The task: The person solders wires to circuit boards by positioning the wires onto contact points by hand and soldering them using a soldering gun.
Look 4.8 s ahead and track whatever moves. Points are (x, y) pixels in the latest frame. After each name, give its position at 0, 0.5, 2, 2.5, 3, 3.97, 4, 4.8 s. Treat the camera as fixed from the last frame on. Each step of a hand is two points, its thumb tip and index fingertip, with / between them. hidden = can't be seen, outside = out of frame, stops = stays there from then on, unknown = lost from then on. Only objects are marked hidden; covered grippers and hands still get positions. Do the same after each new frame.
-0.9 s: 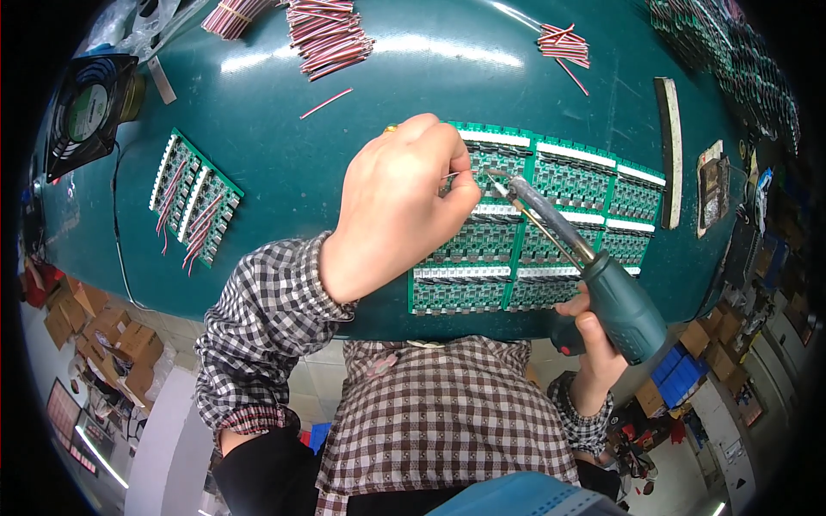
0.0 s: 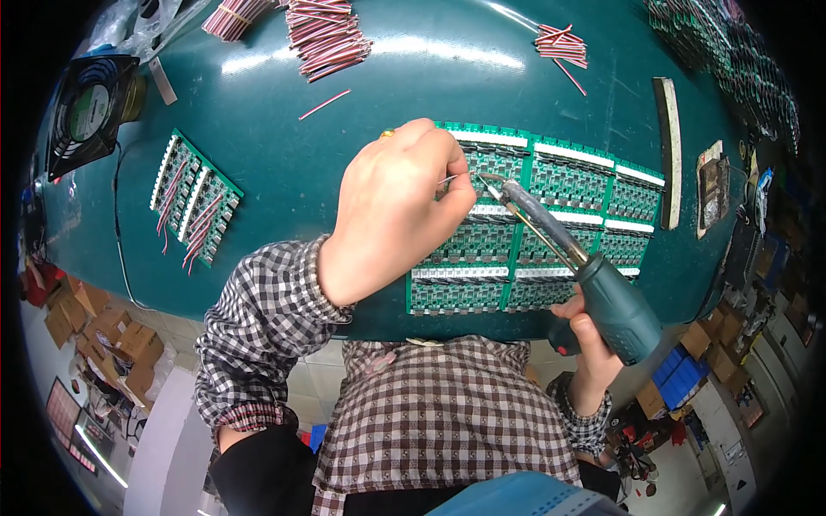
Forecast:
green soldering gun: (603, 285) (600, 285) (600, 287) (598, 287) (606, 288) (638, 287) stops
red and white wire: (453, 177) (452, 177) hidden (452, 178) (454, 176) (403, 169) stops
right hand: (571, 317)/(583, 282) (561, 319)/(582, 281) (560, 322)/(584, 282) (559, 319)/(582, 282) (572, 320)/(586, 286) (618, 315)/(614, 278) stops

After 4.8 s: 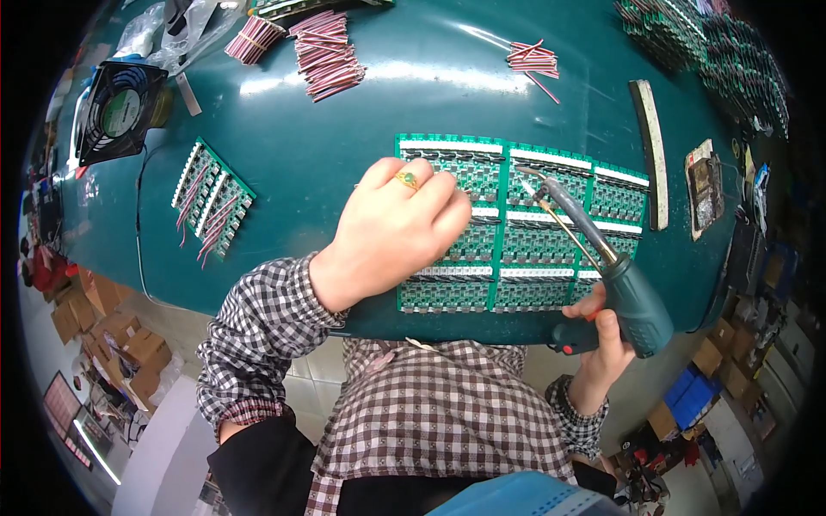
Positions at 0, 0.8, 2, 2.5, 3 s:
red and white wire: hidden hidden (438, 216) (444, 198) (450, 181)
left hand: (438, 216)/(453, 197) (425, 210)/(443, 201) (423, 214)/(436, 205) (446, 182)/(444, 178) (451, 176)/(447, 173)
right hand: (603, 312)/(604, 279) (603, 314)/(606, 275) (605, 318)/(609, 277) (601, 321)/(602, 282) (585, 324)/(589, 287)

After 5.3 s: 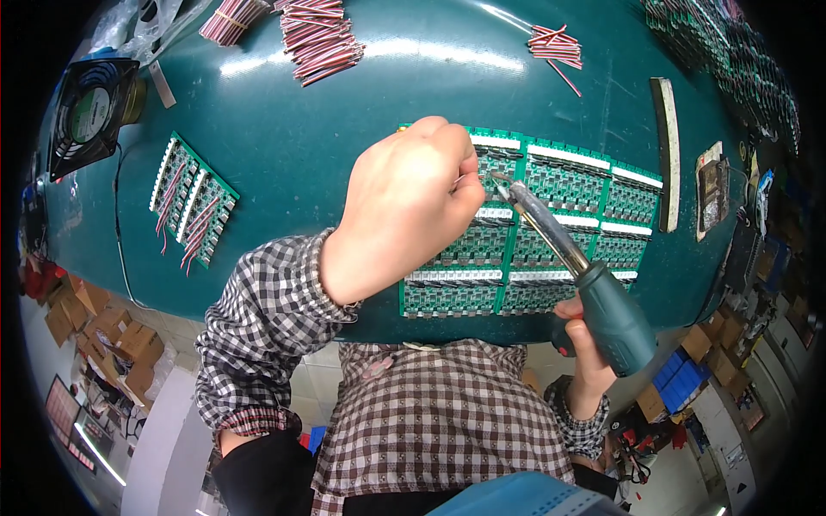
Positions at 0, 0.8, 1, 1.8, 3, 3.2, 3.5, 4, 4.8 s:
green soldering gun: (601, 294) (712, 326) (709, 334) (632, 302) (593, 299) stops
red and white wire: (462, 178) (430, 174) (421, 176) (463, 183) (454, 184) stops
left hand: (458, 170)/(457, 169) (437, 175)/(434, 171) (431, 179)/(427, 174) (461, 180)/(457, 179) (452, 176)/(452, 177) stops
right hand: (555, 328)/(589, 289) (699, 332)/(703, 322) (694, 334)/(696, 321) (605, 336)/(603, 296) (542, 332)/(582, 289) (542, 330)/(583, 289) (540, 333)/(584, 288) (540, 333)/(586, 287) (536, 333)/(572, 295)

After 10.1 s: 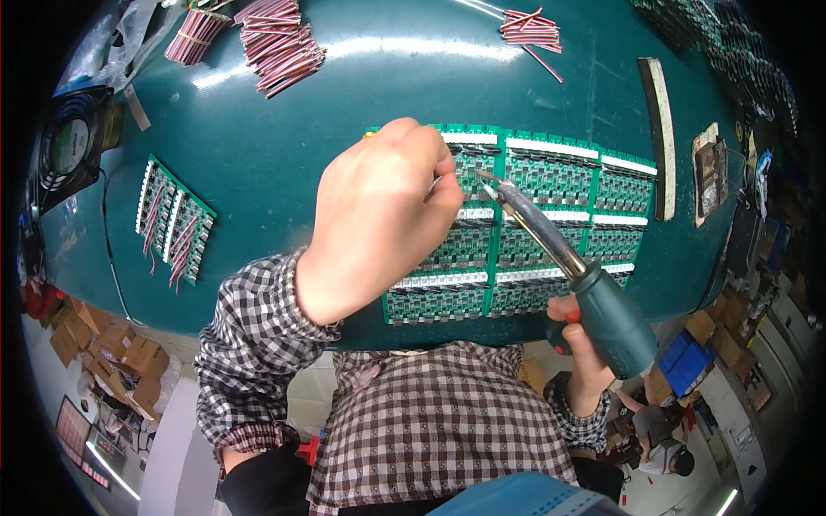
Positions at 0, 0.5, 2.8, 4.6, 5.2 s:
green soldering gun: (599, 295) (597, 296) (597, 296) (656, 284) (667, 278)
red and white wire: (438, 181) (437, 181) (439, 182) (359, 190) (359, 190)
left hand: (435, 175)/(434, 173) (433, 178)/(434, 175) (439, 180)/(434, 176) (285, 82)/(287, 77) (315, 97)/(316, 64)
right hand: (552, 331)/(589, 281) (547, 335)/(589, 281) (546, 334)/(583, 288) (645, 294)/(628, 275) (667, 292)/(643, 267)

